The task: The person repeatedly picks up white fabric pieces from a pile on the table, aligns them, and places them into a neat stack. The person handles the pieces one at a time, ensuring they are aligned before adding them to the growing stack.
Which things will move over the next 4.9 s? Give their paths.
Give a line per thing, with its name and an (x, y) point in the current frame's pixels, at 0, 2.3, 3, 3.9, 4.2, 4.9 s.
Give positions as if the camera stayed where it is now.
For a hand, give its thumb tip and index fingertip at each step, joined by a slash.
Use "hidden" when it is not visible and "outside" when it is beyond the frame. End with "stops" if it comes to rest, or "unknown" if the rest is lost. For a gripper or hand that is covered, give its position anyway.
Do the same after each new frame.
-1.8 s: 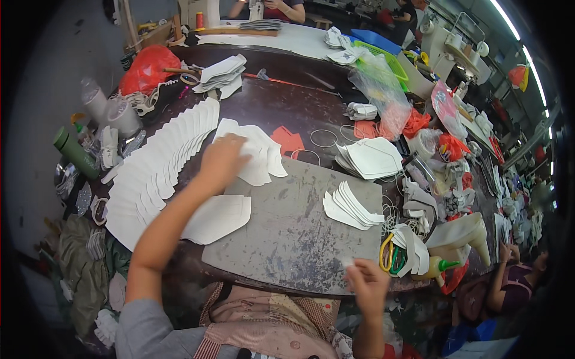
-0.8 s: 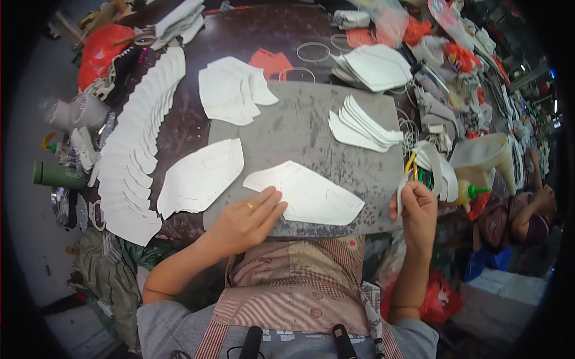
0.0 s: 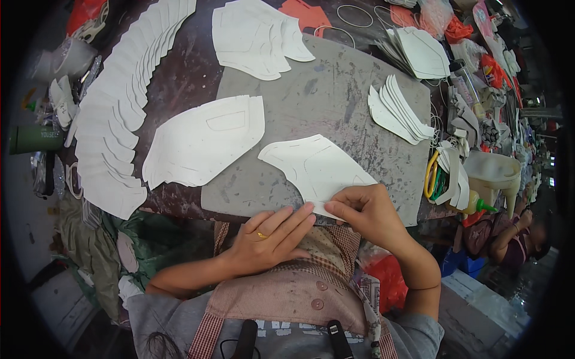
white fabric panel: (319, 171) (395, 202) (213, 108) (201, 116) stops
white fabric panel: (244, 39) (244, 39) (244, 39) (198, 22) (333, 202) (307, 176)
narrow white fabric strip: (327, 211) (401, 198) hidden hidden hidden hidden
narrow white fabric strip: (408, 109) (408, 109) (402, 101) (392, 185) (417, 183) (303, 213)
left hand: (307, 250)/(309, 218) (343, 201)/(377, 183) (248, 119)/(256, 75) (186, 16)/(179, 8) (318, 180)/(341, 174) (261, 213)/(276, 200)
right hand: (329, 206)/(332, 210) (435, 175)/(429, 173) (400, 103)/(403, 95) (397, 171)/(396, 166) (421, 174)/(417, 171) (306, 210)/(309, 213)

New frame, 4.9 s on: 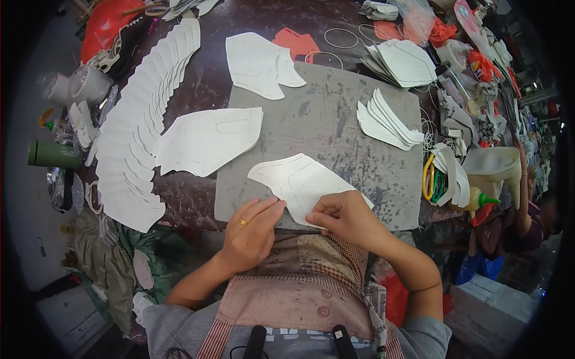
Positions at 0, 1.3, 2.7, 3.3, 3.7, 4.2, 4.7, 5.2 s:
white fabric panel: (307, 186) (309, 187) (312, 193) (321, 193) (241, 157) (210, 145) stops
white fabric panel: (253, 65) (253, 65) (253, 65) (253, 65) (253, 65) (249, 56) (347, 48) (293, 143)
white fabric panel: (287, 69) (287, 69) (287, 69) (287, 69) (287, 69) (279, 60) (295, 35) outside
narrow white fabric strip: (307, 221) (303, 219) (357, 220) (367, 223) hidden hidden hidden hidden
left hand: (269, 222)/(281, 209) (301, 249)/(303, 230) (328, 255)/(345, 236) (340, 213)/(357, 187) (214, 147)/(215, 127) (241, 63)/(225, 57) (274, 36)/(276, 22) outside
right hand: (309, 218)/(314, 222) (313, 218)/(320, 222) (366, 224)/(370, 203) (366, 205)/(374, 196) (400, 179)/(398, 180) (384, 181)/(384, 182) (347, 73)/(368, 38) (294, 78)/(283, 31)

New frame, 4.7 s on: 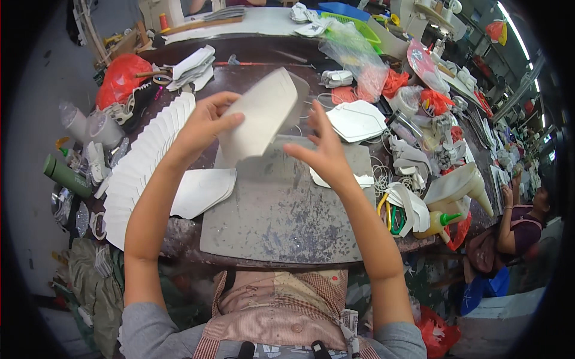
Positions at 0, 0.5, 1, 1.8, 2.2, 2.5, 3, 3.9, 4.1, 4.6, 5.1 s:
white fabric panel: (287, 121) (259, 193) (262, 201) (294, 232) (287, 227) (287, 226) (284, 222) (287, 227) (287, 230) stops
white fabric panel: (256, 115) (219, 79) (216, 122) stops
narrow white fabric strip: (348, 169) (348, 169) (348, 169) (336, 162) (385, 167) (357, 228) (289, 251) (294, 254) (299, 256) (295, 260) (313, 259)
left hand: (241, 117)/(244, 106) (207, 76)/(211, 65) (238, 214)/(241, 202) (292, 227)/(306, 212) (275, 253)/(273, 231) (272, 258)/(274, 236) (265, 268)/(267, 230) (279, 285)/(279, 256) (276, 285)/(276, 254) (270, 279)/(284, 260) (295, 286)/(312, 271)
right hand: (292, 139)/(309, 109) (259, 146)/(251, 111) (269, 183)/(260, 167) (338, 167)/(341, 164) (385, 171)/(387, 167) (355, 222)/(357, 223) (289, 248)/(294, 249) (291, 252)/(297, 251) (314, 266)/(316, 252) (317, 265)/(319, 260) (330, 262)/(334, 238)

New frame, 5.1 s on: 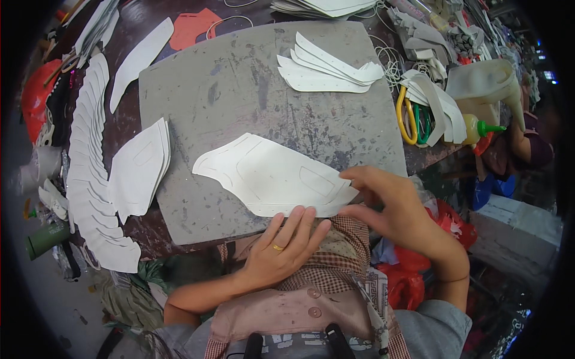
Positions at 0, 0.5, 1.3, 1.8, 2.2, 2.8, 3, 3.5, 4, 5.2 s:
white fabric panel: (274, 178) (273, 177) (152, 159) (211, 70) stops
white fabric panel: (139, 60) (139, 60) (139, 60) (139, 60) (154, 50) (248, 179) (230, 174) (226, 168) (225, 170) (240, 174)
stack of white fabric panels: (140, 171) (140, 171) (156, 165) (213, 75) stops
narrow white fabric strip: (334, 62) (334, 62) (334, 62) (319, 54) (404, 106) (406, 148) (399, 169) (243, 209) (249, 206) (269, 207)
left hand: (306, 242)/(324, 220) (318, 238)/(328, 212) (151, 165)/(130, 130) (221, 57)/(221, 38) (150, 52)/(144, 41) (243, 172)/(267, 152) (223, 209)/(232, 186) (211, 225)/(196, 189) (209, 219)/(185, 194) (266, 242)/(256, 210)
right hand: (347, 210)/(346, 175) (353, 187)/(358, 178) (355, 143)/(353, 140) (328, 67)/(331, 53) (395, 103)/(399, 96) (410, 126)/(402, 111) (399, 158)/(389, 148) (248, 205)/(258, 201) (251, 201)/(265, 200) (295, 203)/(299, 196)

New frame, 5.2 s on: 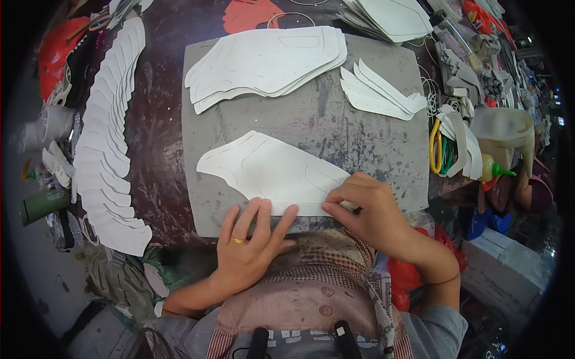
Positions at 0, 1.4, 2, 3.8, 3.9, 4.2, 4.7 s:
white fabric panel: (274, 172) (310, 57) (265, 55) stops
white fabric panel: (121, 237) (121, 237) (132, 234) (266, 174) (267, 173) (267, 171) (271, 178)
narrow white fabric strip: (388, 89) (381, 76) (445, 112) (282, 218) (283, 218) (279, 215) (296, 218)
left hand: (289, 243)/(288, 212) (279, 51)/(304, 23) (118, 224)/(104, 233) (273, 252)/(256, 227) (281, 253)/(262, 227) (282, 251)/(260, 224) (278, 243)/(266, 222)
right hand: (329, 210)/(335, 204) (390, 88)/(391, 78) (450, 88)/(454, 83) (280, 212)/(290, 216) (280, 212)/(290, 216) (280, 212)/(289, 214) (325, 225)/(329, 217)

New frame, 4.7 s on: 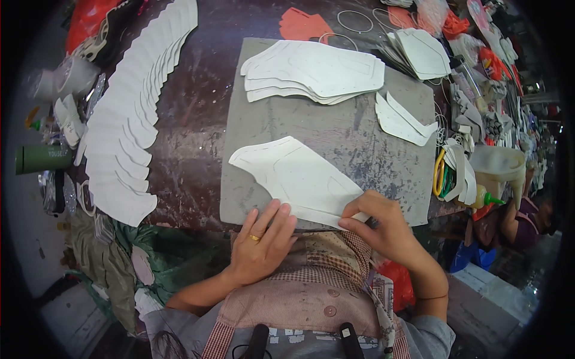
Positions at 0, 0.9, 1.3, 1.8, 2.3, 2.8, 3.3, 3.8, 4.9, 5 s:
white fabric panel: (296, 178) (298, 182) (296, 180) (368, 79) (315, 62) stops
white fabric panel: (124, 206) (124, 206) (124, 206) (124, 206) (124, 206) (127, 208) (301, 190) (296, 166) stops
narrow white fabric strip: (316, 216) (342, 216) (352, 210) hidden hidden hidden hidden hidden hidden hidden
narrow white fabric strip: (410, 117) (410, 117) (410, 117) (410, 117) (410, 117) (410, 117) (391, 114) (299, 213) (308, 206) (308, 209)
left hand: (289, 240)/(289, 216) (320, 245)/(339, 226) (325, 235)/(344, 210) (344, 52)/(362, 41) (117, 162)/(83, 165) (116, 206)/(98, 213) (304, 184)/(330, 171) (260, 214)/(274, 192) (301, 242)/(290, 212) (299, 239)/(288, 210)
right hand: (344, 225)/(349, 218) (363, 210)/(370, 195) (370, 195)/(376, 186) (405, 162)/(406, 162) (401, 165)/(402, 164) (421, 144)/(423, 139) (409, 120)/(411, 115) (311, 211)/(317, 210) (308, 205)/(317, 208) (318, 215)/(325, 209)

